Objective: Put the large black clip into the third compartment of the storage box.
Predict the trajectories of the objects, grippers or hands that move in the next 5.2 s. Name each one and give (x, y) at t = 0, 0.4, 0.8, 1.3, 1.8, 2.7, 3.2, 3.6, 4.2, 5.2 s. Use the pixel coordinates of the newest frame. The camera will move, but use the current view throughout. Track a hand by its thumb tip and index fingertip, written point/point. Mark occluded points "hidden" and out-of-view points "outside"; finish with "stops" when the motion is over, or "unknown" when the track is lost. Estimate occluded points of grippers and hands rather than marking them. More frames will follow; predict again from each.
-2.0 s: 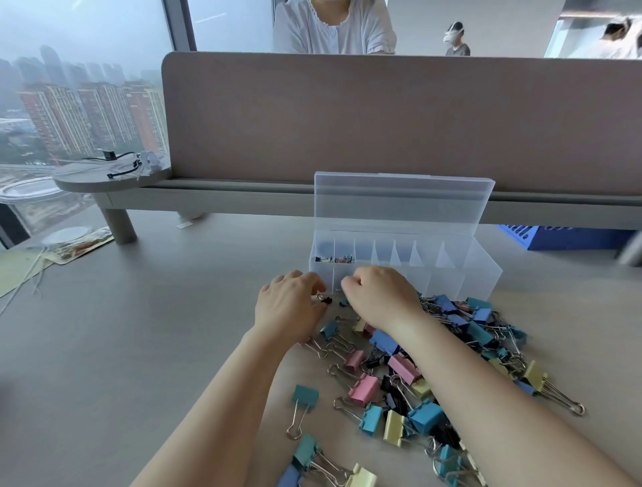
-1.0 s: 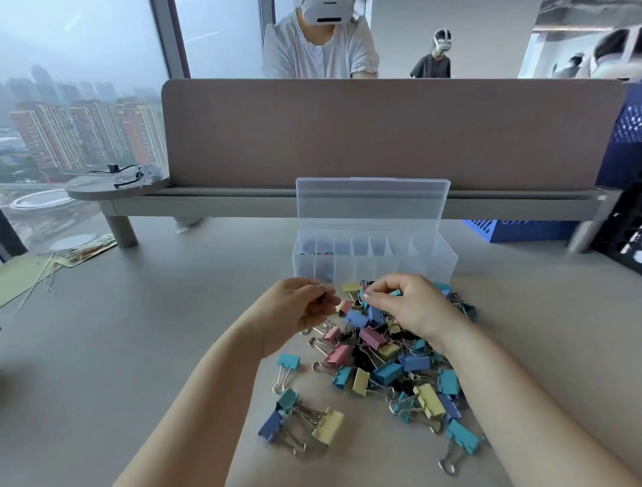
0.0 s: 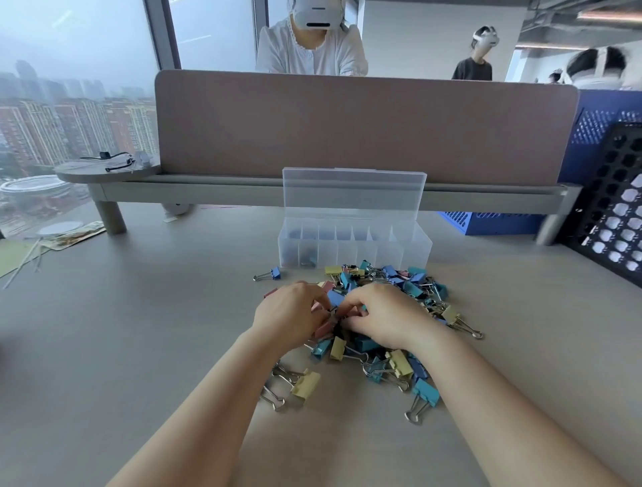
bunch of small black and teal binder clips: hidden hidden (375, 294) hidden hidden (377, 298) (380, 294) (382, 290) (386, 285) hidden
left hand: (323, 302)/(330, 298) (323, 300)/(330, 298) (322, 272)/(328, 280) (334, 292)/(332, 301) (330, 325)/(341, 320) (326, 329)/(338, 323) (329, 316)/(333, 322) (323, 331)/(313, 321) (335, 297)/(328, 305) (334, 280)/(335, 299)
right hand: (340, 317)/(333, 313) (333, 322)/(336, 312) (370, 277)/(358, 280) (341, 334)/(340, 331) (348, 340)/(335, 336) (370, 275)/(360, 287) (341, 352)/(363, 336) (324, 336)/(347, 333) (380, 267)/(379, 277) (347, 331)/(373, 329)

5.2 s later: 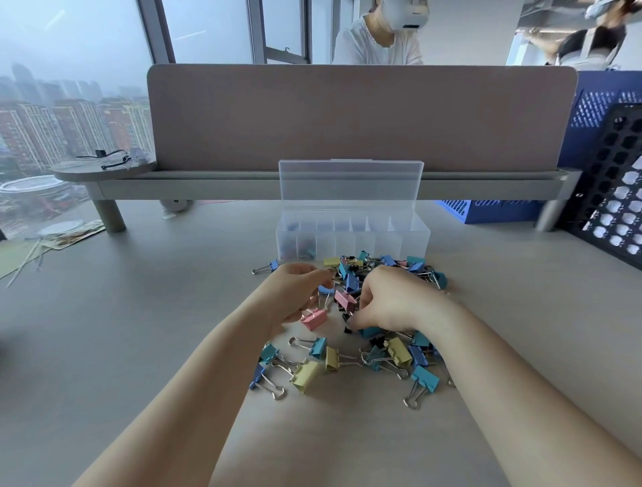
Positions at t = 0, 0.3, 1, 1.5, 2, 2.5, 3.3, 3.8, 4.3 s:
bunch of small black binder clips: hidden hidden hidden (339, 303) (341, 305) (335, 300) (325, 293) (321, 293) hidden
left hand: (332, 270)/(333, 289) (352, 324)/(348, 315) (364, 307)/(357, 318) (355, 294)/(364, 293) (377, 316)/(366, 320) (388, 338)/(380, 323) (333, 280)/(341, 283) (349, 301)/(338, 307) (341, 313)/(333, 315)
right hand: (346, 321)/(372, 318) (362, 330)/(384, 317) (396, 343)/(393, 336) (378, 336)/(380, 331) (388, 277)/(404, 298) (381, 315)/(400, 308) (388, 307)/(399, 312) (384, 316)/(404, 326) (415, 268)/(414, 278)

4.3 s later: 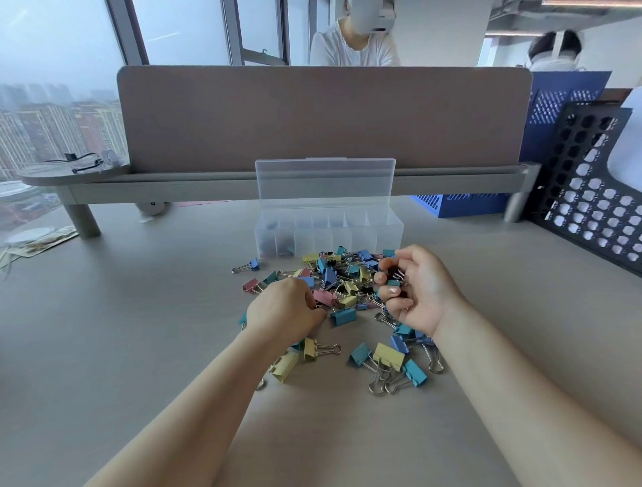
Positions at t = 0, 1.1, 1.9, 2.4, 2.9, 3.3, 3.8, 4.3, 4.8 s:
bunch of small black binder clips: hidden (297, 284) (305, 301) (311, 311) (314, 311) (307, 309) (276, 282) hidden hidden
bunch of small black and teal binder clips: (395, 278) (375, 295) (378, 301) (387, 283) (397, 284) (398, 280) (338, 311) hidden hidden
left hand: (319, 305)/(312, 308) (315, 279)/(319, 279) (306, 302)/(315, 297) (318, 312)/(325, 299) (319, 309)/(327, 299) (315, 310)/(317, 302) (288, 266)/(292, 271) (289, 263)/(299, 280) (327, 281)/(319, 262)
right hand: (387, 258)/(386, 268) (356, 297)/(356, 289) (355, 308)/(357, 305) (357, 291)/(365, 301) (375, 266)/(383, 274) (380, 256)/(374, 265) (317, 317)/(319, 310) (328, 269)/(329, 282) (334, 252)/(338, 273)

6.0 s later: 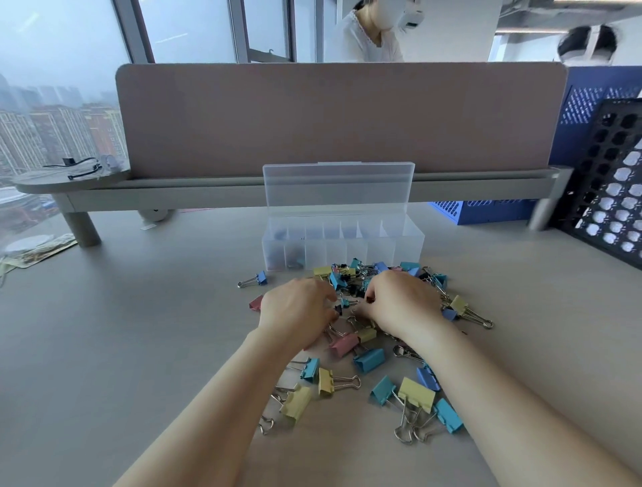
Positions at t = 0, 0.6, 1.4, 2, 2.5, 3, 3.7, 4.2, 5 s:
bunch of small black binder clips: hidden (311, 282) hidden hidden (304, 290) (284, 274) hidden hidden hidden
left hand: (336, 298)/(338, 284) (323, 263)/(328, 271) (321, 284)/(312, 284) (319, 285)/(325, 279) (322, 304)/(320, 302) (311, 283)/(305, 280) (305, 292)/(295, 287) (311, 277)/(315, 267) (320, 284)/(315, 283)
right hand: (353, 298)/(377, 310) (385, 255)/(374, 260) (338, 293)/(340, 288) (348, 268)/(350, 286) (372, 242)/(356, 256) (339, 263)/(348, 291) (321, 289)/(336, 287) (323, 296)/(337, 293) (328, 282)/(339, 291)

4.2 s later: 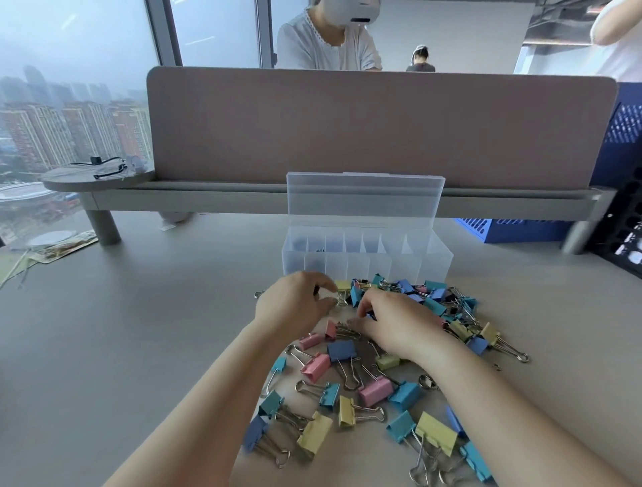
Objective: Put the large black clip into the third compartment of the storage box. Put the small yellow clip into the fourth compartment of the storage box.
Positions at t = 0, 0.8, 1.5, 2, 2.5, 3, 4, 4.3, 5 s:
bunch of small black binder clips: hidden hidden (315, 289) (310, 288) (305, 286) (299, 284) (310, 249) stops
bunch of small black and teal binder clips: hidden hidden (414, 297) (408, 292) (402, 286) (396, 281) (319, 248) stops
left hand: (333, 293)/(336, 281) (341, 300)/(336, 298) (320, 285)/(312, 291) (331, 293)/(317, 291) (332, 295)/(328, 295) (305, 269)/(308, 267) (283, 191)/(304, 194) (271, 184)/(302, 195) (300, 238)/(307, 246)
right hand: (345, 314)/(358, 311) (350, 300)/(361, 309) (389, 263)/(397, 275) (376, 300)/(392, 301) (387, 306)/(402, 313) (385, 263)/(381, 268) (339, 188)/(316, 201) (344, 184)/(313, 202) (340, 240)/(321, 245)

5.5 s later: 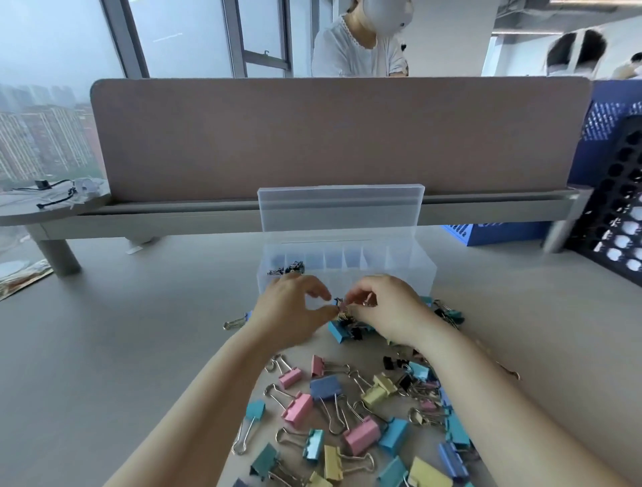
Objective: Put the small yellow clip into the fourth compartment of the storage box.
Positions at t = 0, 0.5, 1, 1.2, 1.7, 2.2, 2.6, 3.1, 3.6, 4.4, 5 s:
small black binder clip: hidden hidden hidden hidden hidden (321, 312) (309, 295) (322, 316) (322, 317) (322, 320) (312, 285)
few small dark and teal binder clips: hidden hidden hidden hidden hidden (400, 313) hidden hidden hidden (385, 293) (345, 303)
left hand: (336, 303)/(330, 293) (335, 331)/(332, 312) (306, 332)/(306, 305) (347, 334)/(343, 318) (367, 343)/(356, 311) (348, 307)/(350, 314) (308, 294)/(325, 290) (325, 309)/(330, 298) (324, 315)/(330, 299) (325, 319)/(335, 312) (318, 272)/(319, 283)
right hand: (346, 304)/(342, 301) (350, 312)/(341, 309) (367, 328)/(370, 327) (368, 353)/(375, 338) (374, 332)/(381, 326) (380, 298)/(385, 304) (360, 327)/(353, 312) (360, 322)/(371, 326) (357, 326)/(374, 330) (381, 273)/(372, 286) (334, 301)/(339, 293)

